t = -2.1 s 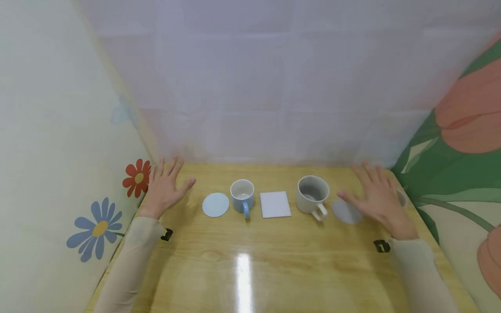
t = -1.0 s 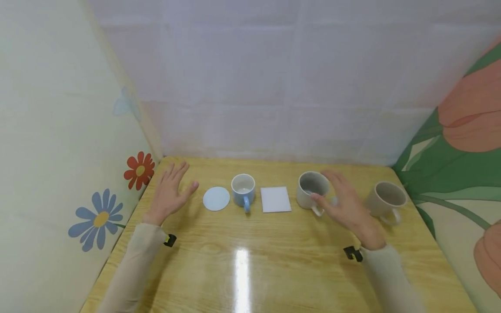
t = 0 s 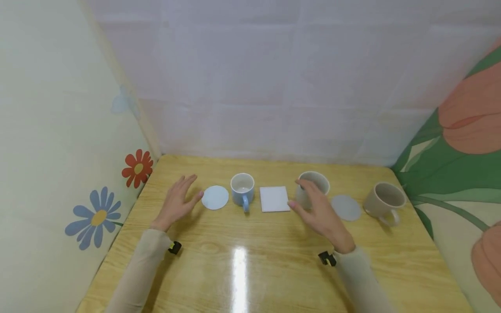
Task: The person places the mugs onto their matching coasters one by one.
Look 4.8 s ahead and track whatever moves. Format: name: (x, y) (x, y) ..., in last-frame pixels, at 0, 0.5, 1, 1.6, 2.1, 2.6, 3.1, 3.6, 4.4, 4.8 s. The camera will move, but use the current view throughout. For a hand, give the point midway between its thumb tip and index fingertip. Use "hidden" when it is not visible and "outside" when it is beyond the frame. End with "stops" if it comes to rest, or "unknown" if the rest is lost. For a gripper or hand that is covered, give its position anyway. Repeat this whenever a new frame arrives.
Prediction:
right hand: (297, 193) (283, 199) (275, 202) (268, 204) (262, 205) (257, 206) (251, 206) (247, 206) stops

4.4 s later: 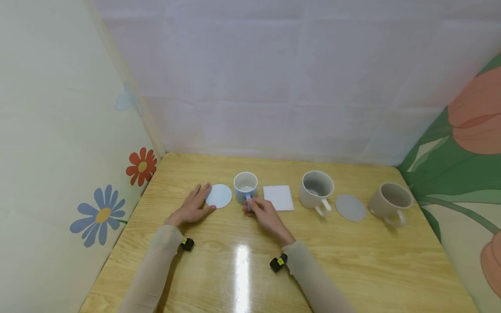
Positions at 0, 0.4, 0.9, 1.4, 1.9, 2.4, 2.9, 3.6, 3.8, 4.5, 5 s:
small blue mug: (246, 188) (246, 188) (245, 186) (241, 184) (237, 183) (236, 181) (229, 183) (223, 181) (220, 180) (218, 184) (216, 186)
right hand: (249, 203) (250, 206) (249, 204) (246, 202) (244, 200) (240, 200) (235, 202) (230, 199) (227, 199) (226, 202) (225, 203)

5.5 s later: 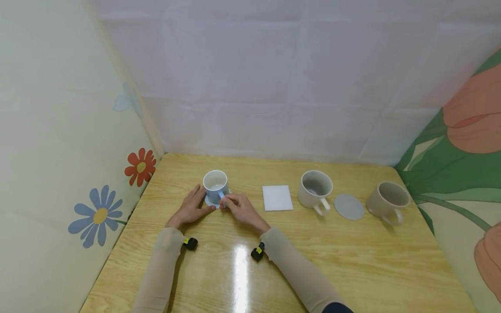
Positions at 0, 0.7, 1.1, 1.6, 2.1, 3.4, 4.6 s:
left hand: (216, 196) (216, 196) (215, 197) (215, 198) (208, 196) (204, 185) (219, 186)
right hand: (224, 205) (223, 205) (224, 204) (229, 204) (238, 199) (262, 196) (279, 197)

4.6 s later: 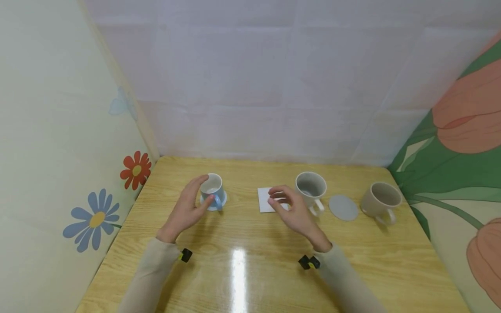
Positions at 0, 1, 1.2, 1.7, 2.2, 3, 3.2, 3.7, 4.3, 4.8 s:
left hand: (214, 187) (230, 186) (233, 186) (246, 186) (252, 188) (259, 194) (260, 195) (264, 197) stops
right hand: (273, 198) (294, 196) (299, 196) (310, 194) (317, 195) (326, 198) (328, 198) (329, 200) (330, 205) (330, 206)

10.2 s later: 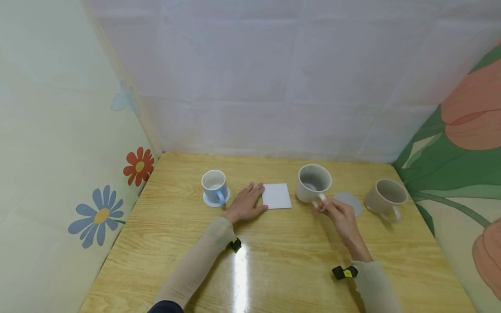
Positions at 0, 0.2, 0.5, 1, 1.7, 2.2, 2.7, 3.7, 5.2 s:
large white mug: (313, 183) (313, 183) (312, 183) (309, 182) (306, 181) (304, 179) (299, 180) (291, 180) (285, 182)
right hand: (327, 206) (327, 206) (326, 205) (324, 205) (323, 204) (321, 201) (315, 200) (306, 200) (301, 201)

